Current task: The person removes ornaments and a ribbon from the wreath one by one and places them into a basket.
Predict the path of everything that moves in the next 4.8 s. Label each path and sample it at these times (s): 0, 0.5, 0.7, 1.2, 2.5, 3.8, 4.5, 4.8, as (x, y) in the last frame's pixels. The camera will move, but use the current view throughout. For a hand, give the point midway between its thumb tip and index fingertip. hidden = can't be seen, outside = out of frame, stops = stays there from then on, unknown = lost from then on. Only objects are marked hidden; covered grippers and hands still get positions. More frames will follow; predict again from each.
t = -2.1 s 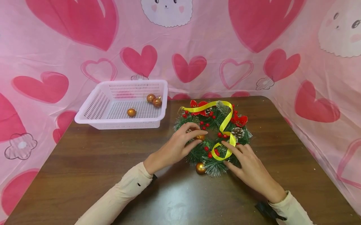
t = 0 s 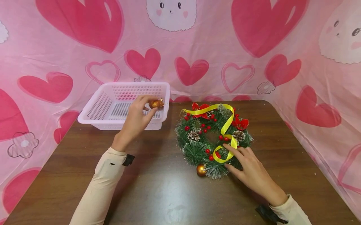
gold ball ornament: (156, 104) (151, 106) (151, 107) (158, 118) stops
left hand: (157, 104) (152, 106) (152, 107) (150, 109) (175, 121) (202, 173) (202, 171) (200, 169)

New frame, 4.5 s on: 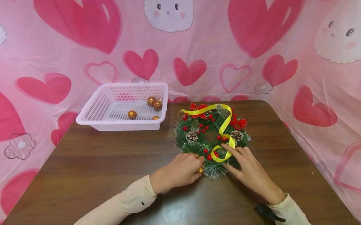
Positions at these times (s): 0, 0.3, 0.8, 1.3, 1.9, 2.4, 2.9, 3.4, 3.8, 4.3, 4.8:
gold ball ornament: (200, 170) (198, 166) (201, 160) (204, 156) (206, 147) (208, 154) (208, 154) (205, 147) (206, 148) (201, 139) (199, 141)
left hand: (200, 171) (199, 169) (204, 163) (208, 159) (209, 151) (211, 157) (211, 156) (209, 148) (209, 149) (204, 140) (202, 143)

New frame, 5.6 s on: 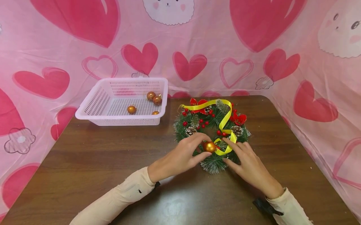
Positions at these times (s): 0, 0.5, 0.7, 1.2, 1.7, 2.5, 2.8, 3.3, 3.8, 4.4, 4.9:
gold ball ornament: (209, 147) (208, 163) (205, 166) (200, 162) (200, 170) (204, 148) (204, 147) (214, 151) (219, 137) (224, 162) (218, 138)
left hand: (213, 151) (210, 167) (208, 170) (204, 167) (203, 175) (209, 152) (209, 151) (218, 151) (222, 137) (228, 164) (221, 140)
right hand: (224, 151) (224, 151) (224, 151) (224, 151) (224, 151) (232, 148) (236, 145) (236, 146) (236, 147) stops

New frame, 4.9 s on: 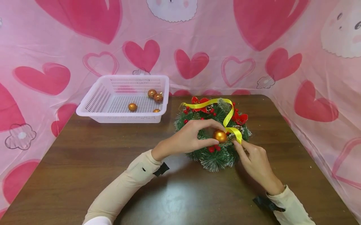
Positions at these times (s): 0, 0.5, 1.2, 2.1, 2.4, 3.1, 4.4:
gold ball ornament: (220, 137) (191, 110) (151, 96) (145, 112) (145, 112) (145, 112) hidden
yellow satin ribbon: (228, 119) (227, 119) (227, 119) (227, 119) (227, 119) (229, 119) (243, 100)
left hand: (223, 139) (194, 110) (152, 97) (142, 106) (142, 106) (193, 109) (170, 86)
right hand: (237, 148) (234, 147) (233, 149) (233, 148) (234, 148) (244, 141) (272, 89)

